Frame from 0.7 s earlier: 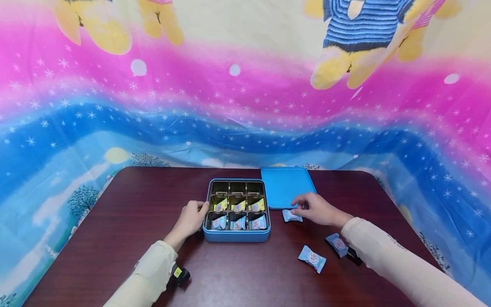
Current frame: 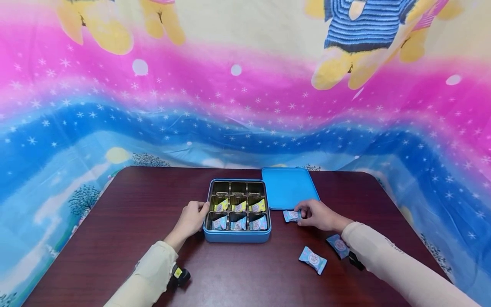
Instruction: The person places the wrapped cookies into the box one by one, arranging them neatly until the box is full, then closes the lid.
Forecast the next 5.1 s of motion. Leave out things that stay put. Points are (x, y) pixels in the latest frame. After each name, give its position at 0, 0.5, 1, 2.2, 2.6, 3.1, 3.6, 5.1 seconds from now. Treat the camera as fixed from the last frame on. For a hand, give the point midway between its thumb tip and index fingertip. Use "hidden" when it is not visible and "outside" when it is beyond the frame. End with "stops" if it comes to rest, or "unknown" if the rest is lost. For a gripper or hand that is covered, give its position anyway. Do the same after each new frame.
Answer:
light blue wrapped cookie: (292, 217) (293, 219) (293, 219) (295, 219) (294, 214) (291, 207) (288, 204) (274, 192)
right hand: (298, 218) (299, 221) (299, 222) (300, 222) (299, 216) (296, 210) (293, 205) (278, 194)

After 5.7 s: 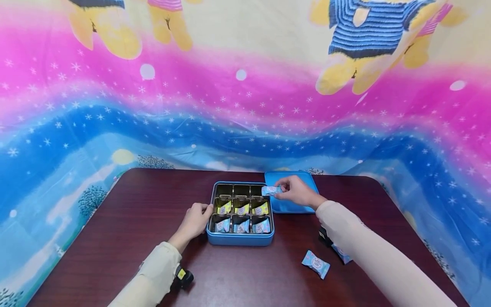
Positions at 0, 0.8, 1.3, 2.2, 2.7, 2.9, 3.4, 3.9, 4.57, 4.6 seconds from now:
light blue wrapped cookie: (272, 191) (264, 190) (263, 190) (260, 193) stops
right hand: (275, 193) (268, 192) (266, 191) (262, 192) (261, 193) (260, 194) (260, 194) (265, 192) (269, 193) (269, 193)

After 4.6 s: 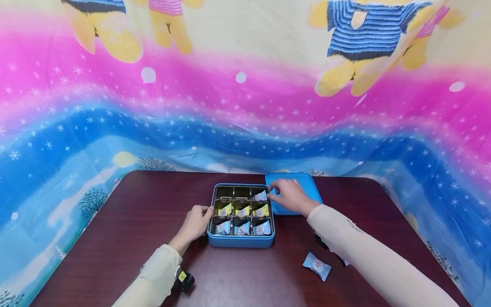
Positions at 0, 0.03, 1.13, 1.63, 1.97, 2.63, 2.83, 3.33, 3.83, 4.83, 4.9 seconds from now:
right hand: (270, 195) (270, 195) (283, 207) (291, 212) (299, 215) (313, 221) (317, 222) (326, 230) (338, 239) (344, 249) (344, 250)

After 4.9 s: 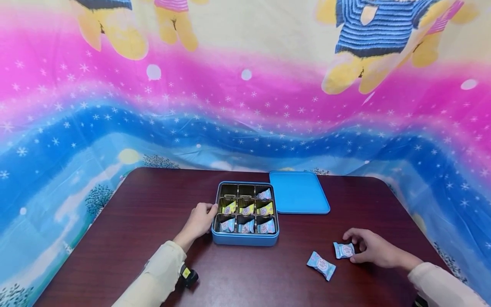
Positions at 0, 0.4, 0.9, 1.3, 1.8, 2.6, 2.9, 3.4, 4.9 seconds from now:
light blue wrapped cookie: (344, 250) (344, 251) (343, 247) (343, 245) (341, 241) (333, 236) (332, 234) (327, 230) (308, 212)
right hand: (349, 250) (351, 250) (350, 247) (351, 246) (349, 242) (341, 237) (339, 236) (334, 233) (313, 215)

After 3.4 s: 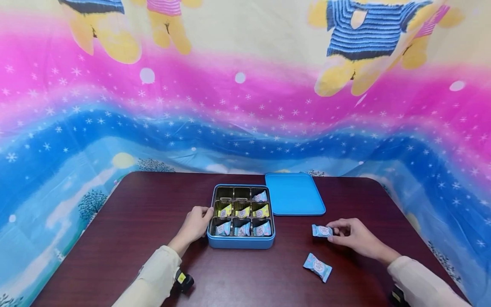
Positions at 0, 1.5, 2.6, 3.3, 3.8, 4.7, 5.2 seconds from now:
light blue wrapped cookie: (322, 231) (302, 213) (288, 205) (279, 200) (271, 197) (259, 194) (252, 192)
right hand: (330, 234) (309, 217) (294, 207) (284, 203) (277, 200) (264, 195) (257, 192)

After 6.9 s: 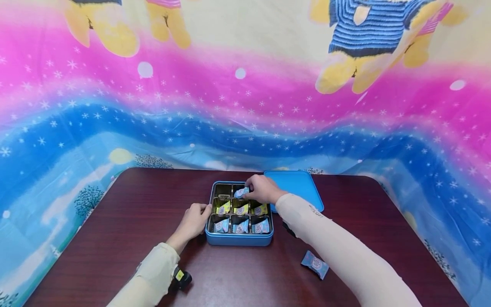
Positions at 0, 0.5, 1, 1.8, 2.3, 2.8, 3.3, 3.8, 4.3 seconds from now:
right hand: (246, 196) (245, 192) (248, 190) (257, 190) (267, 196) (276, 203) (285, 210) (294, 216) (301, 225)

